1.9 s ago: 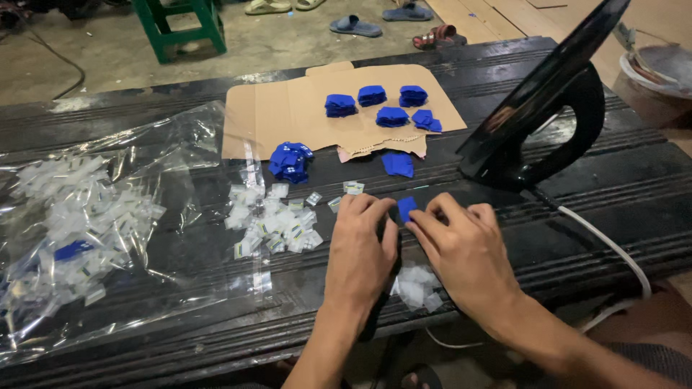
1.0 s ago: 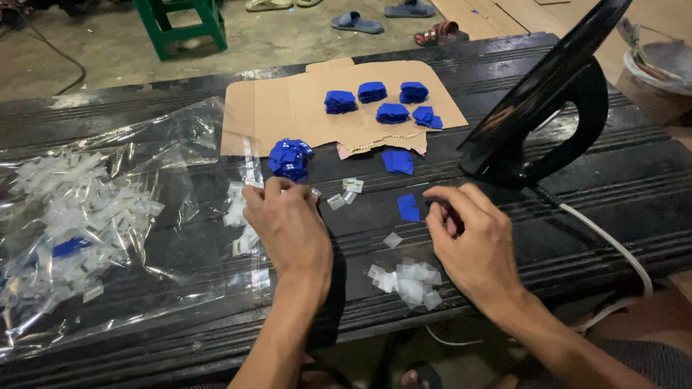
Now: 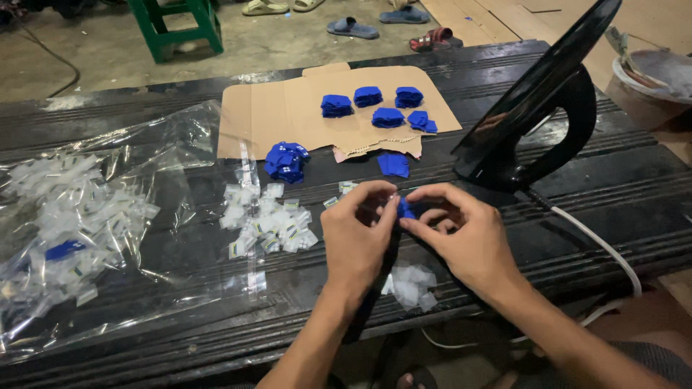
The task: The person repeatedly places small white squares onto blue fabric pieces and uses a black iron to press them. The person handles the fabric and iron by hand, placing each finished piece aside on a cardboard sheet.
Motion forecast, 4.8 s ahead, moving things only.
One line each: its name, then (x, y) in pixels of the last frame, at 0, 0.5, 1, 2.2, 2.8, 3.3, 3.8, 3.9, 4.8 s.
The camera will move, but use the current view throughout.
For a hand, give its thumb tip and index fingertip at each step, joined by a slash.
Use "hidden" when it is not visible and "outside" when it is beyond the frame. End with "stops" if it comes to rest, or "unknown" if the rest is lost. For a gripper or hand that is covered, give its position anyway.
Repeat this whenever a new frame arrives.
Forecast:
small white square: (394, 196) (397, 200) (402, 199) (401, 200) (396, 201) (420, 193) (404, 198) (401, 199) (401, 202)
left hand: (396, 201)/(396, 191) (399, 207)/(400, 196) (402, 205)/(402, 197) (399, 204)/(401, 195) (395, 202)/(396, 193) (375, 200)/(382, 191) (403, 224)/(406, 222) stops
right hand: (407, 225)/(409, 199) (397, 220)/(403, 202) (404, 219)/(405, 197) (405, 213)/(403, 202) (399, 213)/(399, 201) (423, 206)/(426, 197) (414, 208)/(409, 194) (410, 206)/(404, 193) (409, 208)/(401, 186)

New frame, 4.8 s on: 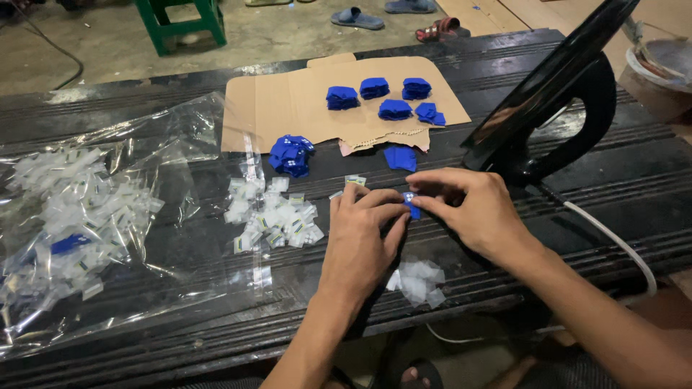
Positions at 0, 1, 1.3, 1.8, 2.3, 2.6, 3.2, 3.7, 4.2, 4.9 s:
black iron: (544, 103) (544, 103) (544, 103) (525, 98) (518, 178) (511, 180) (507, 182) (502, 182) (511, 184) (510, 180)
right hand: (417, 202)/(408, 180) (428, 200)/(427, 173) (599, 127)/(638, 133) (576, 70)/(578, 94) (483, 160)/(516, 132) (476, 171)/(503, 135) (471, 176)/(500, 144) (467, 173)/(502, 149) (479, 179)/(508, 146) (481, 175)/(508, 141)

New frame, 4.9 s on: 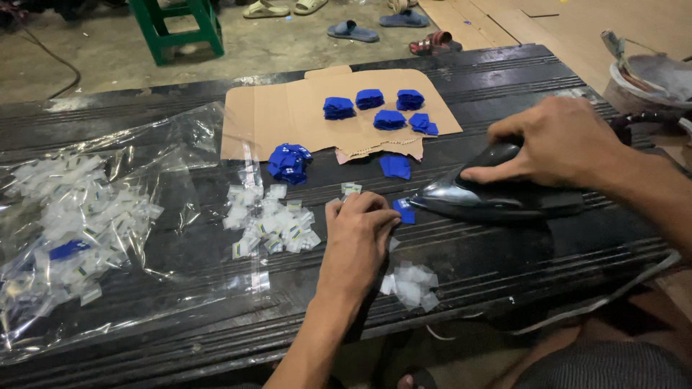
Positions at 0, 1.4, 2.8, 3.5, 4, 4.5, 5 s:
black iron: (500, 187) (548, 94) (550, 116) stops
blue fabric piece: (404, 212) (404, 212) (404, 212) (405, 195) stops
small white square: (403, 203) (403, 203) (403, 203) (405, 191) (411, 189) stops
left hand: (398, 221)/(402, 221) (400, 221)/(402, 221) (400, 218)/(400, 222) (404, 211)/(404, 210) (410, 196)/(410, 188) (399, 192)/(402, 185) (402, 193)/(407, 187)
right hand: (472, 181)/(498, 150) (621, 50)/(605, 74) (424, 201)/(419, 180) (407, 198)/(400, 179) (415, 198)/(417, 180) (408, 198)/(415, 188) (409, 197)/(411, 186)

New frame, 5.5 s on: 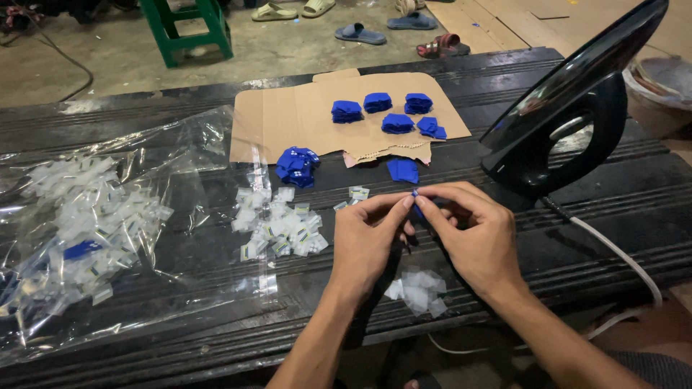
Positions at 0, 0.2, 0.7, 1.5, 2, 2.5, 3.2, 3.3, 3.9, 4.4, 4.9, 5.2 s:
blue fabric piece: (417, 205) (418, 206) (418, 205) (418, 209) (421, 208) (410, 204) (405, 205) (399, 200) (308, 156) stops
small white square: (415, 192) (415, 194) hidden hidden (423, 194) (429, 219) (428, 264) stops
left hand: (413, 199)/(416, 192) (412, 200)/(416, 193) (413, 200)/(416, 194) (409, 199)/(414, 194) (407, 200)/(411, 195) (399, 199)/(404, 193) (394, 203)/(394, 195) (390, 198)/(390, 192) (297, 144)/(297, 144) (393, 209)/(398, 201) stops
right hand: (419, 200)/(418, 193) (421, 200)/(419, 195) (420, 201)/(418, 196) (427, 194)/(422, 195) (434, 191)/(428, 190) (435, 211)/(435, 212) (429, 266)/(426, 252) (432, 248)/(429, 241) (444, 214)/(439, 215) (410, 181)/(404, 163) (407, 175)/(409, 173) (409, 174)/(409, 174)

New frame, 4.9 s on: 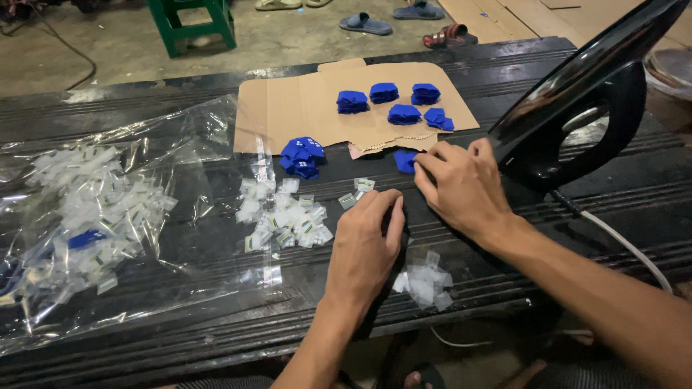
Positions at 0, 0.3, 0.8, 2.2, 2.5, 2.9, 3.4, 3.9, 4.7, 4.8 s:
blue fabric piece: (409, 161) (408, 160) (413, 163) (431, 211) stops
left hand: (402, 202)/(406, 195) (399, 202)/(403, 197) (400, 201)/(404, 195) (323, 214)/(319, 202) (297, 204)/(307, 178) (289, 202)/(296, 203) (307, 192)/(310, 185) (327, 193)/(327, 189) (326, 183)/(320, 167) (328, 183)/(320, 162)
right hand: (414, 166)/(416, 164) (416, 166)/(416, 166) (424, 167)/(415, 168) (460, 201)/(457, 191) (461, 200)/(458, 192) (459, 202)/(456, 194) (459, 202)/(456, 194) stops

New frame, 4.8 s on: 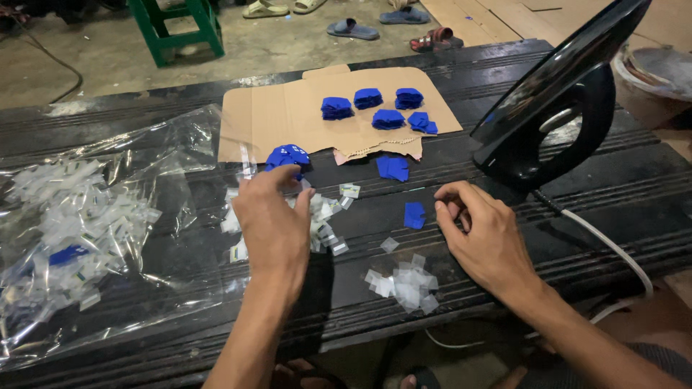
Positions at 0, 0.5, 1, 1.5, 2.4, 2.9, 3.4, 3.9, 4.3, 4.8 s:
small white square: hidden hidden (307, 197) (305, 193) (331, 193) (343, 203) (332, 201) (343, 175) (409, 207) (403, 207)
left hand: (311, 191)/(301, 170) (312, 196)/(301, 194) (302, 194)/(305, 195) (303, 193)/(307, 182) (333, 196)/(331, 182) (340, 207)/(347, 197) (328, 194)/(336, 185) (344, 182)/(347, 175) (409, 212)/(414, 201) (401, 209)/(405, 194)
right hand: (440, 206)/(437, 203) (439, 206)/(437, 200) (440, 205)/(438, 202) (441, 206)/(438, 202) (439, 205)/(438, 202) (442, 203)/(438, 201) (442, 205)/(439, 203) (443, 200)/(439, 200) (428, 213)/(424, 193) (422, 217)/(419, 206)

